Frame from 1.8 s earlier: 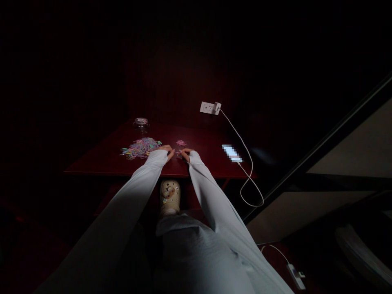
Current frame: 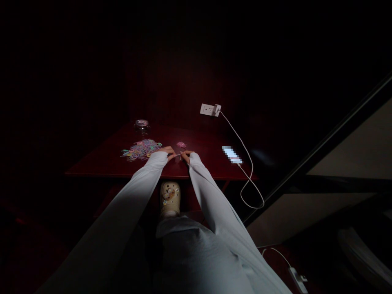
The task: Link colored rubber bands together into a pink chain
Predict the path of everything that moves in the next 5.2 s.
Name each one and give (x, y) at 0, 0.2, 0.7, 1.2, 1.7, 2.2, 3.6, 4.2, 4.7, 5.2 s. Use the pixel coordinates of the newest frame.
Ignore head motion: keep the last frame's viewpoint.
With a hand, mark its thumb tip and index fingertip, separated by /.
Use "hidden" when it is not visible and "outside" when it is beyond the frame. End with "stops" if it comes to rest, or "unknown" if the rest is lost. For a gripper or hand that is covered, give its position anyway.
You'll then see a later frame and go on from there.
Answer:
left hand: (175, 153)/(174, 156) (177, 152)/(174, 157) (175, 153)/(173, 157) (175, 151)/(171, 158) (174, 151)/(171, 157) (171, 153)/(174, 154) (138, 140)/(142, 138) (118, 141)/(123, 139) unknown
right hand: (179, 151)/(180, 159) (179, 151)/(180, 160) (180, 149)/(181, 158) (182, 147)/(183, 157) (182, 148)/(182, 156) (181, 148)/(182, 157) (163, 148)/(161, 145) (162, 152)/(156, 147) (146, 158)/(140, 155) (151, 153)/(149, 150)

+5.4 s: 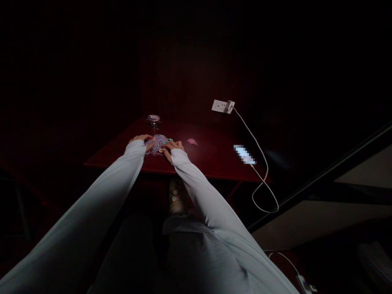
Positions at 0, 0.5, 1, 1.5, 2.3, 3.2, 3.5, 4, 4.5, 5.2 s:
single pink rubber band: hidden hidden hidden hidden hidden hidden (150, 136) (162, 136) (163, 137) (169, 138)
left hand: (152, 144)/(153, 140) (151, 142)/(151, 139) (153, 141)/(154, 137) (151, 141)/(155, 138) (152, 141)/(152, 142) (151, 138)/(151, 141) (147, 134)/(148, 137) (162, 134)/(161, 137) (161, 135)/(161, 138) (165, 136)/(166, 139)
right hand: (163, 149)/(161, 147) (163, 149)/(161, 148) (163, 149)/(161, 149) (163, 149)/(161, 149) (163, 149)/(162, 149) (163, 149)/(162, 149) (164, 148)/(162, 149) (176, 144)/(171, 143) (169, 149)/(165, 141) (174, 143)/(171, 141)

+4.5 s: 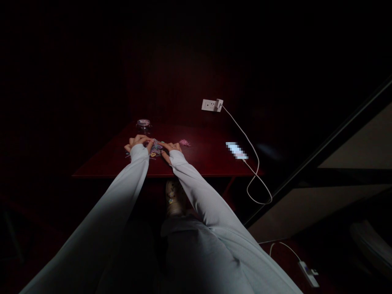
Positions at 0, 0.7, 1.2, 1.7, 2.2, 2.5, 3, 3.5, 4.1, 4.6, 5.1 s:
single pink rubber band: (154, 140) (160, 141) (172, 144) (171, 143) (174, 146) stops
left hand: (152, 139)/(152, 141) (156, 140)/(158, 142) (167, 139)/(169, 143) (167, 140)/(168, 143) (169, 141)/(170, 145) (170, 142)/(172, 147) (173, 143)/(173, 149) stops
right hand: (161, 152)/(156, 144) (166, 145)/(163, 144) (174, 139)/(169, 147) (172, 140)/(170, 148) (175, 140)/(175, 150) (176, 141)/(175, 150) (176, 141)/(175, 151) (177, 141)/(176, 150) (175, 141)/(175, 150) stops

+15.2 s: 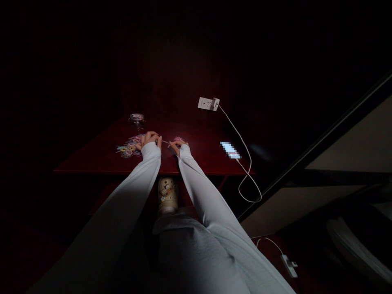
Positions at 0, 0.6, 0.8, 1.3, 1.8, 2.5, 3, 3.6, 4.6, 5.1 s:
short rubber band chain: (170, 146) (173, 144) (173, 144) (170, 146) (170, 146) (172, 148) (174, 146) (175, 149) (187, 146) (186, 147)
left hand: (159, 137)/(161, 141) (154, 135)/(159, 140) (156, 135)/(160, 140) (165, 139)/(166, 144) (165, 139)/(166, 145) (166, 141)/(167, 146) (157, 137)/(161, 143) (168, 144)/(169, 148) (170, 148)/(169, 153) (171, 148)/(169, 152)
right hand: (166, 139)/(167, 148) (174, 138)/(173, 143) (174, 137)/(173, 143) (168, 139)/(168, 145) (168, 139)/(168, 145) (171, 143)/(171, 148) (176, 142)/(175, 147) (175, 141)/(175, 147) (192, 139)/(190, 143) (190, 138)/(187, 142)

